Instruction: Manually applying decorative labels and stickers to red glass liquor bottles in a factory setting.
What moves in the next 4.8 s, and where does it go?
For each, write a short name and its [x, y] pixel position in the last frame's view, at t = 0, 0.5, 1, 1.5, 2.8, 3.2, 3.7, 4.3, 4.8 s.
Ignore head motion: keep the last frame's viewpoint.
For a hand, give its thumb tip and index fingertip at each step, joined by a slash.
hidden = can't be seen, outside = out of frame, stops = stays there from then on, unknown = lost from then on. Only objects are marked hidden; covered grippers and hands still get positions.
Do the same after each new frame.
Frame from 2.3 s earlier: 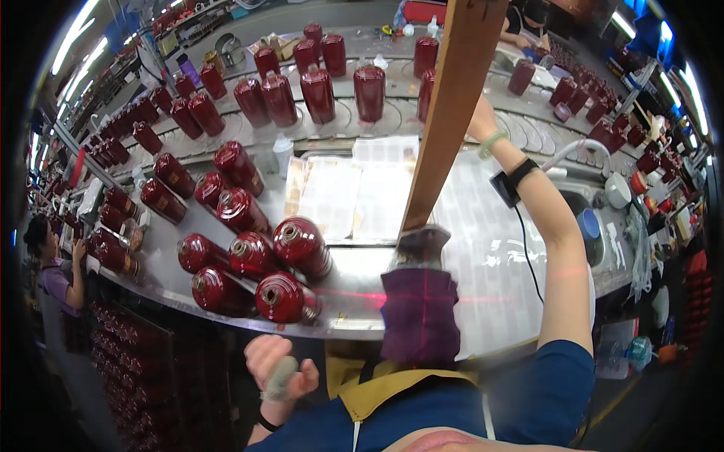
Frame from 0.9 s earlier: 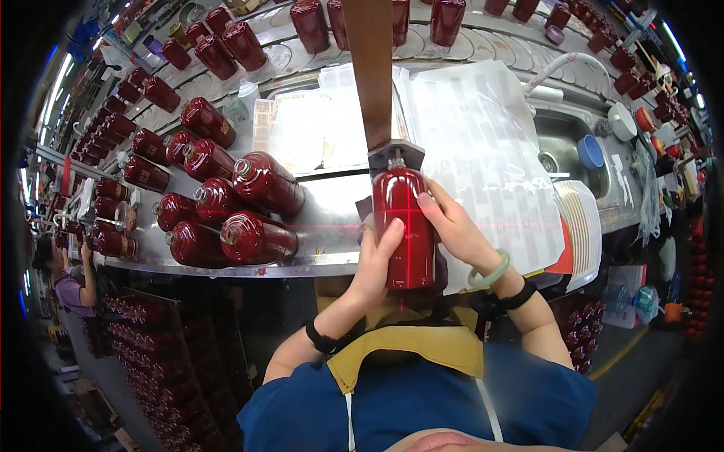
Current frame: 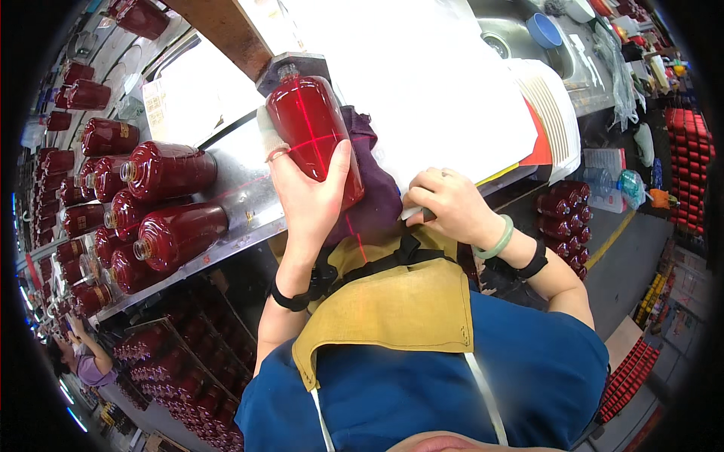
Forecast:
translucent white cover sheet: [430, 90] [432, 82] [399, 46] [374, 3] [623, 119] [563, 186] hidden hidden hidden
dark green scraper: [428, 212] [427, 203] [423, 116] [413, 40] [684, 198] hidden hidden hidden hidden
left hand: [344, 145]/[304, 120] [345, 143]/[292, 112] [342, 144]/[282, 111] [339, 154]/[288, 131] [332, 144]/[268, 110] [331, 144]/[271, 112] [354, 160]/[281, 122] [361, 166]/[281, 120] [346, 202]/[305, 150]
right hand: [413, 223]/[415, 207] [414, 214]/[416, 204] [446, 66]/[442, 64] [393, 63]/[400, 28] [675, 168]/[677, 167] [595, 189]/[597, 185] [592, 129]/[592, 123] [281, 24]/[284, 21] [277, 26]/[279, 19]

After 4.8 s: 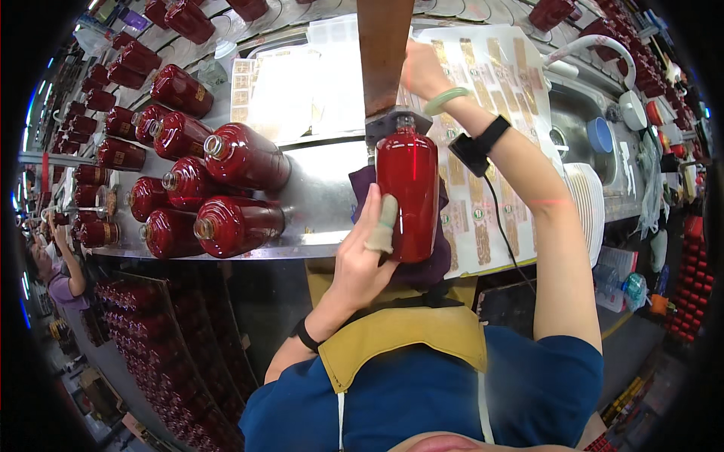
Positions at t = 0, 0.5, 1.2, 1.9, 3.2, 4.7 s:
gold Chinese-character decal: hidden [456, 140] [410, 183] stops
dark green scraper: hidden hidden [471, 200] [446, 165] [451, 185] [462, 147]
left hand: [402, 249]/[386, 194] [419, 249]/[378, 181] [402, 189]/[386, 159] [410, 208]/[383, 164] [399, 182]/[380, 152] [394, 186]/[371, 152]
right hand: [385, 63]/[387, 57] [464, 120]/[463, 111] [426, 195]/[430, 167] [407, 161]/[414, 144] [415, 179]/[425, 149] [444, 141]/[441, 118]

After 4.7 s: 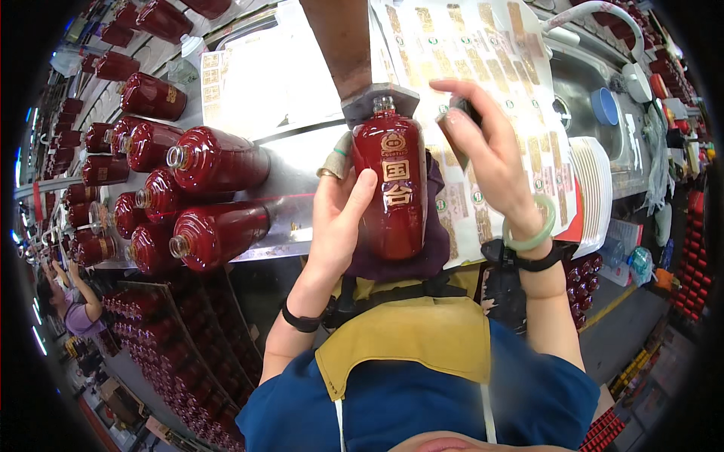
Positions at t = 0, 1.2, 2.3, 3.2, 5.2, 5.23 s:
dark green scraper: [458, 128] [376, 210] [425, 127] [393, 191] hidden hidden
left hand: [382, 175]/[356, 137] [295, 190]/[331, 148] [420, 227]/[383, 140] [360, 267]/[347, 153] [348, 226]/[338, 165] [345, 226]/[334, 161]
right hand: [436, 121]/[432, 94] [415, 222]/[401, 218] [430, 118]/[427, 94] [434, 188]/[419, 183] [553, 83]/[553, 79] [552, 79]/[550, 75]

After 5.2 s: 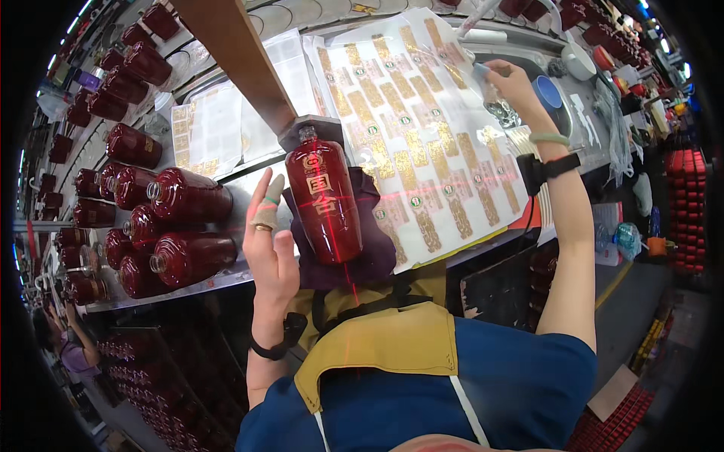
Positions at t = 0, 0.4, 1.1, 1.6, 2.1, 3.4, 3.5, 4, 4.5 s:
gold band decal with green emblem: [489, 90] [433, 134] [336, 182] [336, 223] [333, 223] [339, 219] stops
dark green scraper: hidden [449, 105] [398, 173] [383, 214] [404, 204] [396, 204] stops
left hand: [282, 226]/[276, 179] [388, 182]/[374, 122] [291, 176]/[324, 150] [301, 222]/[293, 199] [295, 229]/[282, 211] [309, 223]/[300, 205] [309, 223]/[300, 204] unknown
right hand: [482, 77]/[482, 75] [421, 106]/[423, 103] [369, 183]/[368, 172] [364, 225]/[366, 211] [375, 213]/[383, 208] [365, 210]/[372, 206] stops

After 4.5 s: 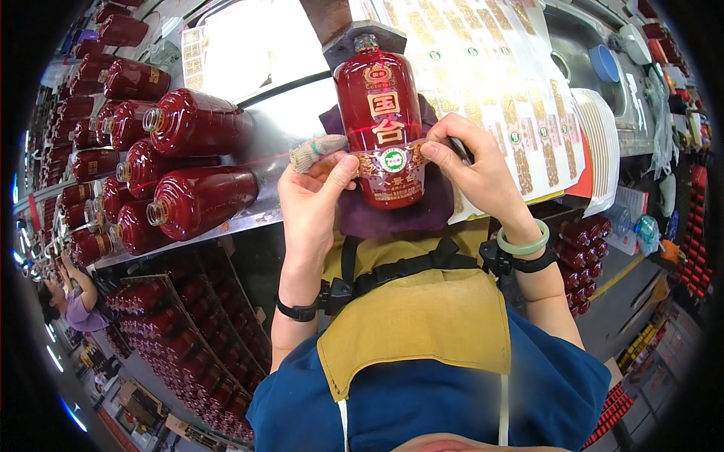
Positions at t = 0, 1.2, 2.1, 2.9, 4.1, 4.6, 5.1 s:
dark green scraper: [459, 148] [477, 128] [460, 128] [429, 158] [443, 119] [429, 167] [408, 235]
right hand: [422, 151]/[429, 149] [467, 117]/[470, 93] [468, 125]/[463, 88] [456, 158]/[450, 153] [389, 146]/[415, 103] [458, 167]/[453, 158] [438, 233]/[425, 226]

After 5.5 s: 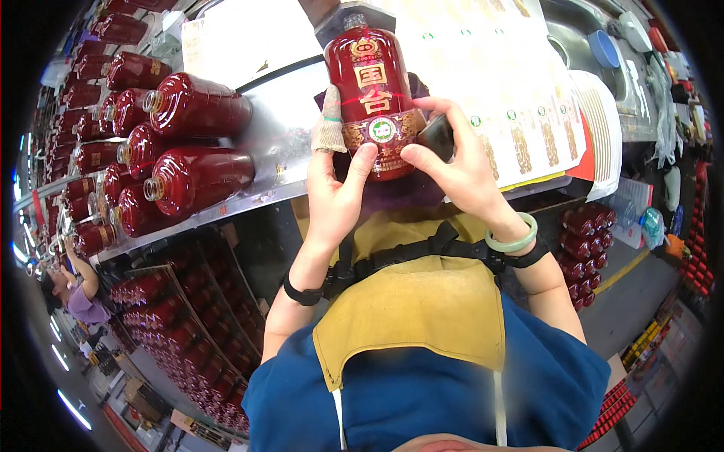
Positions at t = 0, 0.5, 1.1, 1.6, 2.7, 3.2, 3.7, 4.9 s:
gold Chinese-character decal: [370, 76] [369, 77] [379, 62] [402, 67] hidden hidden [361, 81] [366, 77]
gold band decal with green emblem: [381, 130] [380, 131] [392, 121] [383, 132] [370, 146] [375, 140] [374, 135] [377, 132]
dark green scraper: [437, 137] [441, 129] [435, 138] [442, 118] [439, 121] [434, 118] [449, 100] [441, 121]
left hand: [373, 147]/[336, 100] [406, 210]/[343, 126] [398, 191]/[340, 123] [387, 172]/[341, 119] [411, 189]/[394, 127] [384, 166]/[324, 106] [396, 181]/[332, 96] [398, 144]/[343, 85]
right hand: [405, 150]/[424, 104] [398, 161]/[420, 83] [390, 181]/[416, 85] [401, 126]/[410, 86] [430, 107]/[420, 85] [436, 110]/[439, 94] [453, 95]/[450, 75] [434, 110]/[424, 77]

